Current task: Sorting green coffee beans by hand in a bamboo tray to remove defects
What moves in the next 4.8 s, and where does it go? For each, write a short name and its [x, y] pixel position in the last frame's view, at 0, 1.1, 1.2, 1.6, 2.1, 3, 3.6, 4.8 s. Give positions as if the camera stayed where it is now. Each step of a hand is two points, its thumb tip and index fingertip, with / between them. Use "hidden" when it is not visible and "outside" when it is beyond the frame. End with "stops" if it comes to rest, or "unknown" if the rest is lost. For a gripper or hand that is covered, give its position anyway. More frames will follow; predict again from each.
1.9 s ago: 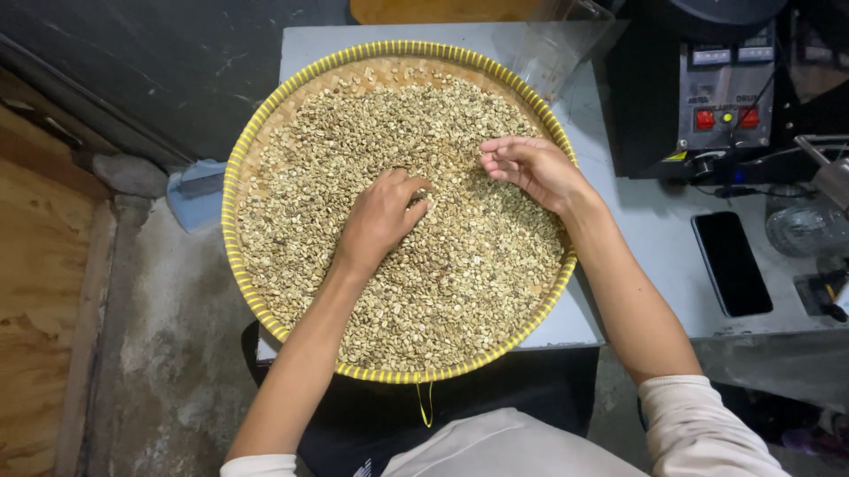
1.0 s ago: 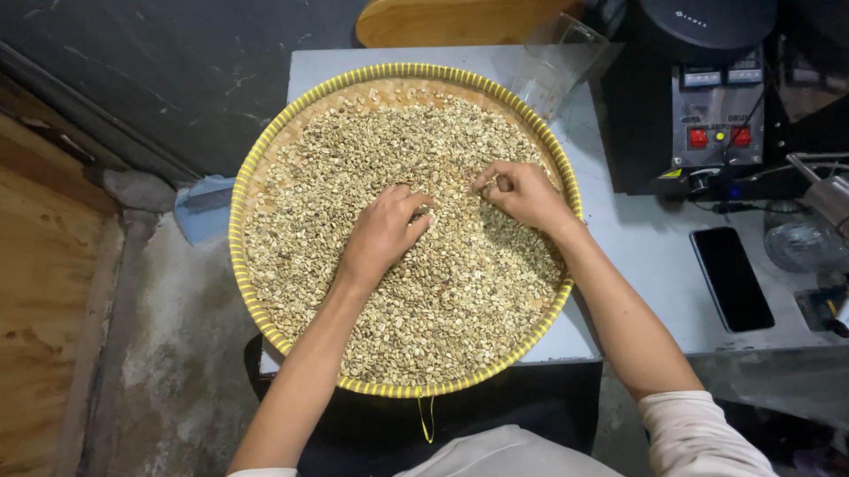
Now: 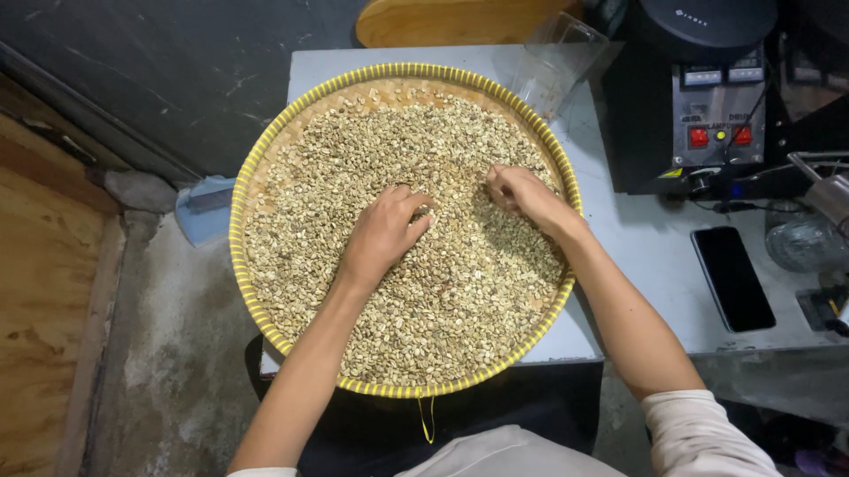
left hand: [428, 224]/[432, 212] [436, 234]/[427, 226] [436, 233]/[429, 224] [434, 232]/[427, 224] [429, 236]/[428, 234] [436, 241]/[431, 238] [434, 242]/[429, 239] [414, 220]/[417, 208]
right hand: [491, 184]/[493, 194] [458, 283]/[452, 264] [452, 278]/[449, 265] [454, 241]/[453, 250] [453, 263]/[464, 267] [452, 249]/[455, 243] [467, 216]/[475, 226] [461, 222]/[454, 205]

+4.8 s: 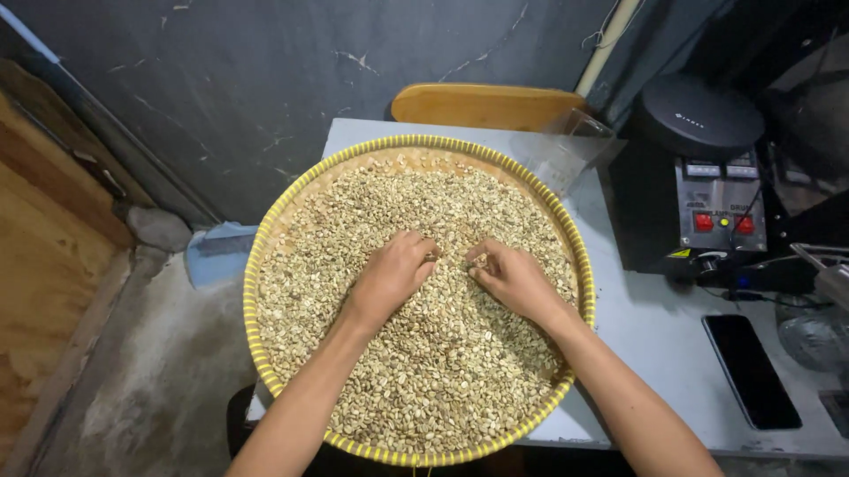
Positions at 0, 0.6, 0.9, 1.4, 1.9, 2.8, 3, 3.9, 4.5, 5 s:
left hand: [430, 274]/[433, 262] [434, 259]/[437, 251] [441, 261]/[441, 258] [444, 254]/[443, 256] [456, 283]/[449, 271] [439, 264]/[443, 252] [444, 287]/[442, 278] [415, 314]/[420, 297] [414, 281]/[416, 280] [418, 283]/[414, 279]
right hand: [475, 280]/[469, 263] [485, 273]/[474, 259] [480, 276]/[471, 262] [456, 260]/[455, 242] [512, 210]/[506, 235] [483, 276]/[481, 270] [488, 263]/[485, 269] [462, 312]/[456, 299] [427, 326]/[417, 319] [425, 324]/[421, 327]

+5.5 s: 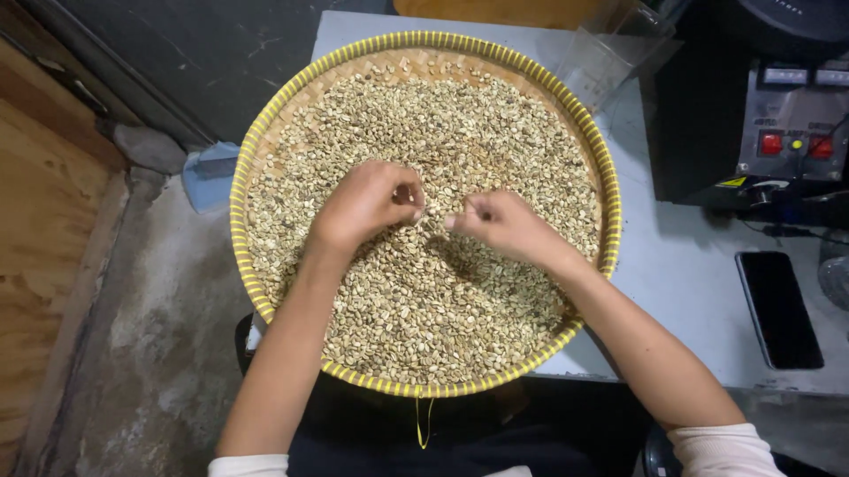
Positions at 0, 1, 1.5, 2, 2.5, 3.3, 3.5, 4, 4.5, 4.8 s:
left hand: [415, 220]/[414, 215] [378, 248]/[383, 236] [400, 258]/[405, 247] [402, 223]/[406, 215] [464, 211]/[467, 193] [427, 237]/[428, 231] [431, 235]/[433, 229] [440, 216]/[440, 215] [450, 215]/[454, 201] [451, 220]/[452, 207]
right hand: [454, 216]/[472, 239] [442, 251]/[428, 245] [452, 222]/[453, 231] [471, 193]/[478, 213] [470, 196]/[460, 219] [477, 197]/[463, 214] [470, 202]/[459, 219] [461, 216]/[456, 215] [462, 212]/[459, 214] [469, 201]/[460, 212]

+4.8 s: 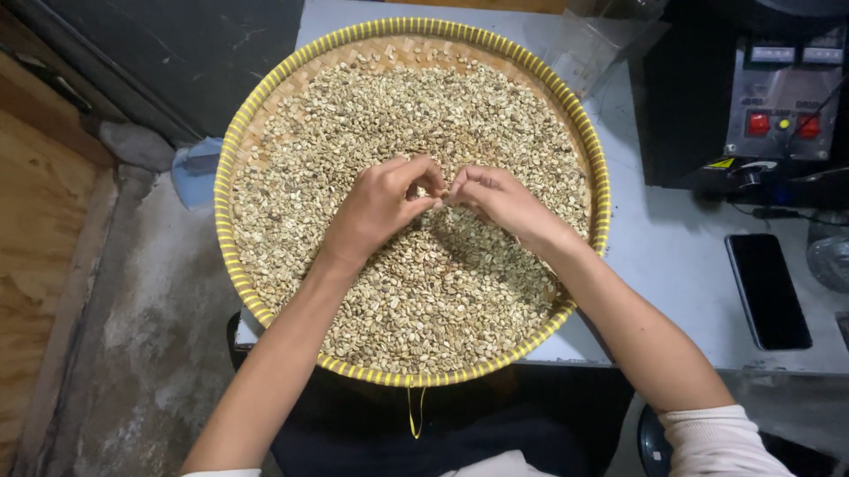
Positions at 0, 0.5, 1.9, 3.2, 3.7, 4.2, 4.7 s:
left hand: [438, 208]/[438, 194] [443, 273]/[450, 266] [443, 251]/[447, 249] [427, 232]/[428, 229] [442, 198]/[438, 192] [452, 199]/[452, 185] [431, 228]/[425, 213]
right hand: [456, 188]/[447, 199] [480, 154]/[489, 169] [471, 174]/[464, 185] [454, 284]/[455, 273] [464, 179]/[458, 200] [464, 178]/[442, 186] [479, 153]/[451, 158]

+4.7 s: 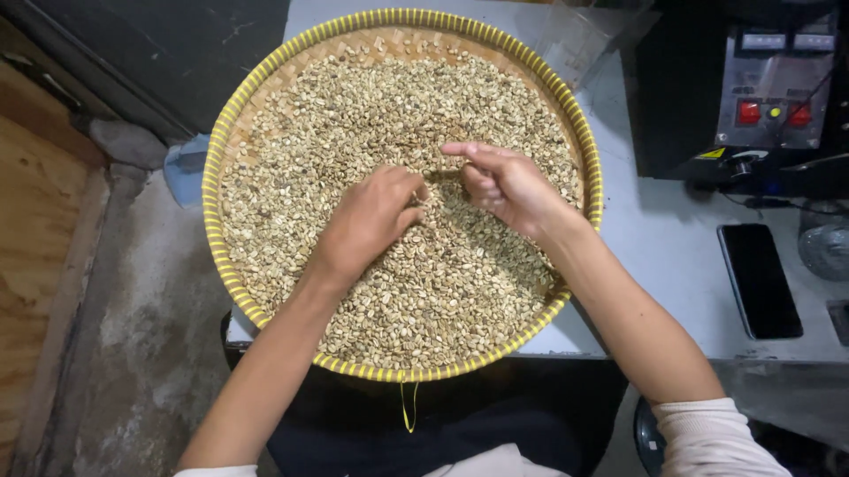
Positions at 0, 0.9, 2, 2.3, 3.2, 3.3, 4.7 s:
left hand: [422, 224]/[415, 209] [406, 234]/[409, 234] [389, 198]/[404, 192] [392, 201]/[405, 190] [396, 211]/[399, 195] [391, 201]/[397, 183] [400, 183]/[401, 180]
right hand: [469, 148]/[441, 153] [454, 210]/[449, 199] [454, 200]/[437, 183] [449, 210]/[434, 212] [446, 201]/[442, 185] [459, 185]/[455, 165] [447, 170]/[441, 164]

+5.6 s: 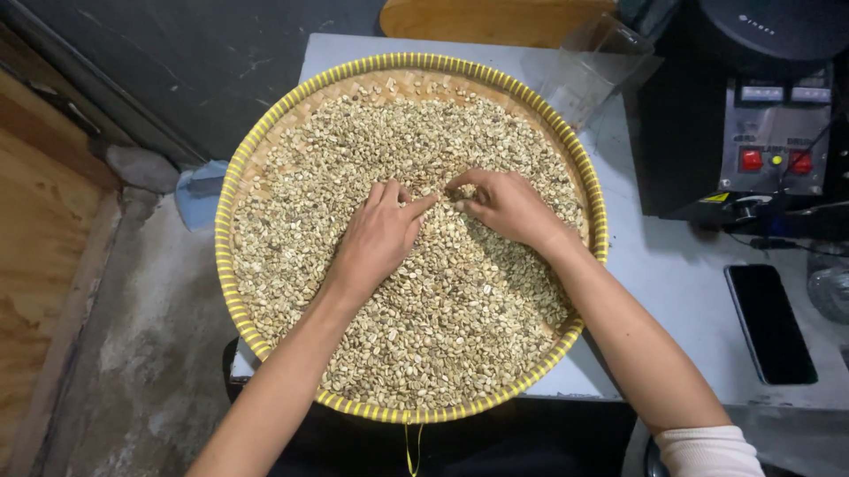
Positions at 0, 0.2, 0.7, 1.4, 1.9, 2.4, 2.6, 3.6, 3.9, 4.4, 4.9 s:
left hand: [416, 224]/[431, 212] [417, 227]/[430, 215] [415, 227]/[427, 216] [413, 195]/[419, 191] [411, 198]/[412, 192] [434, 191]/[440, 189] [457, 203]/[464, 195] [436, 211]/[443, 198] [435, 215]/[440, 197] [441, 220]/[446, 201] [445, 221]/[449, 202]
right hand: [455, 208]/[445, 193] [455, 207]/[449, 200] [452, 215]/[450, 206] [479, 175]/[495, 191] [472, 180]/[490, 202] [467, 181]/[471, 208] [467, 175]/[438, 197] [517, 133]/[526, 158] [526, 121]/[518, 120] outside/[639, 14] outside

